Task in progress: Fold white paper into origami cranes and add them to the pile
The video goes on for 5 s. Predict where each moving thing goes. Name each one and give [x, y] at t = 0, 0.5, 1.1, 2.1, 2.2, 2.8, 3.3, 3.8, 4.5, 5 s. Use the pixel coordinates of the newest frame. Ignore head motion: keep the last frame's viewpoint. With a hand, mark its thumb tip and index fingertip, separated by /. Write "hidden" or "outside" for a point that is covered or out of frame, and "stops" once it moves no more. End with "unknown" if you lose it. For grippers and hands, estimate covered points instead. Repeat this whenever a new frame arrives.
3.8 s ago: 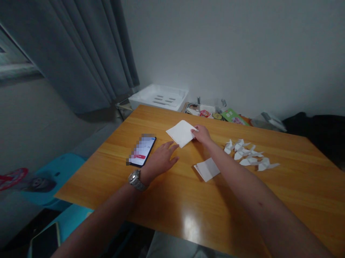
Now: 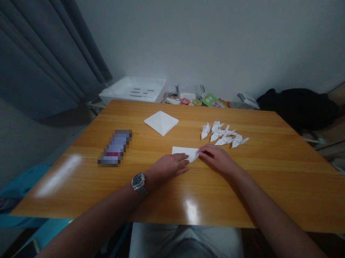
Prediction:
right hand: [201, 154]/[197, 154] [196, 151]/[195, 150] [193, 150]/[194, 150] [192, 150]/[193, 150] [192, 150]/[193, 150] [193, 150]/[193, 150] [196, 168]/[190, 159] [201, 161]/[195, 154] [208, 154]/[203, 146] [202, 163]/[194, 157]

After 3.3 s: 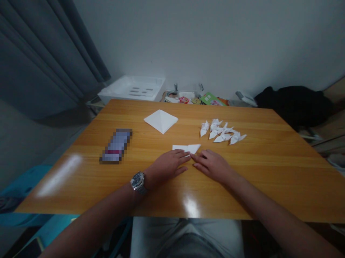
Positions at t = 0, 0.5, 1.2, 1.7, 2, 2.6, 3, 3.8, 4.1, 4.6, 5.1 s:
left hand: [188, 170]/[192, 158] [187, 169]/[191, 158] [187, 169]/[191, 158] [187, 168]/[191, 159] [187, 169]/[191, 159] [187, 169]/[191, 160] [187, 169]/[190, 159] [187, 164]/[190, 153] [187, 164]/[189, 154] [185, 159]/[186, 152] [185, 157]/[184, 154]
right hand: [195, 165]/[190, 156] [201, 158]/[194, 151] [207, 151]/[203, 144] [202, 160]/[193, 154] [204, 154]/[198, 147] [202, 156]/[197, 147] [198, 162]/[193, 153] [197, 165]/[192, 157] [196, 157]/[192, 153] [193, 156]/[189, 154] [193, 155]/[192, 155]

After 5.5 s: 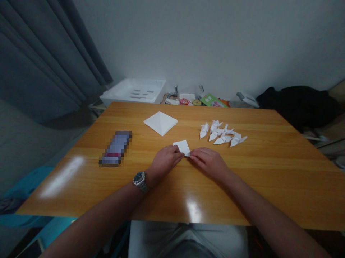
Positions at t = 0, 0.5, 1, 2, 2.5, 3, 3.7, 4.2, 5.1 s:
folded white origami paper: [182, 148] [188, 148] [186, 152] [185, 153] [185, 152] [185, 151] [189, 154] stops
left hand: [184, 157]/[183, 157] [182, 152]/[183, 152] [179, 151]/[178, 149] [182, 161]/[185, 154] [183, 160]/[185, 155] [183, 159]/[184, 155] [188, 173]/[193, 163] [188, 173]/[194, 164] [188, 172]/[192, 162]
right hand: [191, 158]/[190, 158] [194, 157]/[192, 148] [195, 153]/[192, 149] [193, 166]/[188, 158] [193, 162]/[189, 160] [196, 159]/[193, 160] [198, 152]/[196, 153] [196, 151]/[197, 153] [194, 150]/[195, 151]

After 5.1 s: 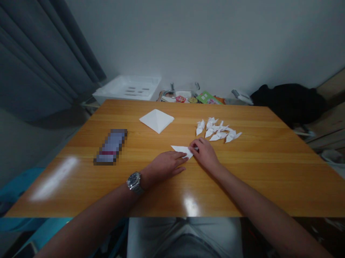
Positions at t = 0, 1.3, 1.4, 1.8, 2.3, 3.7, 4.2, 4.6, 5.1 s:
left hand: [185, 169]/[188, 159] [185, 170]/[190, 161] [185, 170]/[190, 160] [186, 172]/[191, 160] [186, 172]/[190, 160] [186, 172]/[190, 160] [185, 172]/[189, 162] [184, 168]/[188, 163] [180, 161]/[181, 158]
right hand: [190, 147]/[191, 148] [190, 147]/[191, 147] [190, 147]/[191, 148] [194, 145]/[192, 144] [195, 166]/[189, 157] [204, 155]/[199, 146] [199, 162]/[193, 153] [199, 162]/[192, 152] [197, 168]/[191, 160]

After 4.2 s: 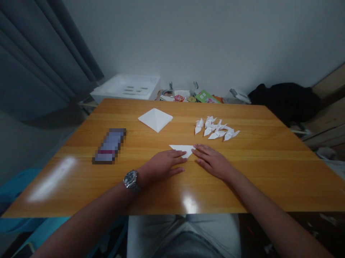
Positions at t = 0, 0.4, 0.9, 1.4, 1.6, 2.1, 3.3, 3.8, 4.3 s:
left hand: [184, 171]/[188, 161] [183, 166]/[187, 162] [179, 160]/[180, 157] [175, 156]/[179, 151] [176, 155]/[178, 150] [179, 156]/[176, 142] [179, 153]/[181, 150] [180, 151]/[180, 150] [182, 151]/[179, 151]
right hand: [198, 161]/[192, 151] [198, 161]/[191, 151] [196, 166]/[190, 159] [191, 157]/[184, 152] [189, 152]/[181, 148] [188, 154]/[182, 150] [187, 153]/[183, 151] [187, 149]/[185, 150] [186, 150]/[184, 151]

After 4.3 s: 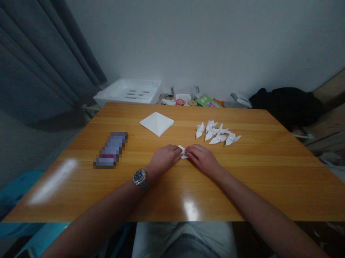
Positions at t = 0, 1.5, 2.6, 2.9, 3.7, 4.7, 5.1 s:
folded white origami paper: [183, 152] [182, 152] [179, 159] [179, 159] [182, 159] [175, 154] [181, 161]
left hand: [182, 155]/[180, 155] [178, 150]/[176, 151] [179, 153]/[181, 154] [177, 154]/[181, 153] [178, 147]/[184, 150] [175, 144]/[173, 142] [183, 150]/[180, 148]
right hand: [187, 154]/[185, 154] [187, 157]/[185, 157] [185, 160]/[183, 157] [188, 158]/[184, 157] [191, 158]/[184, 156] [194, 156]/[187, 157] [185, 155]/[183, 151]

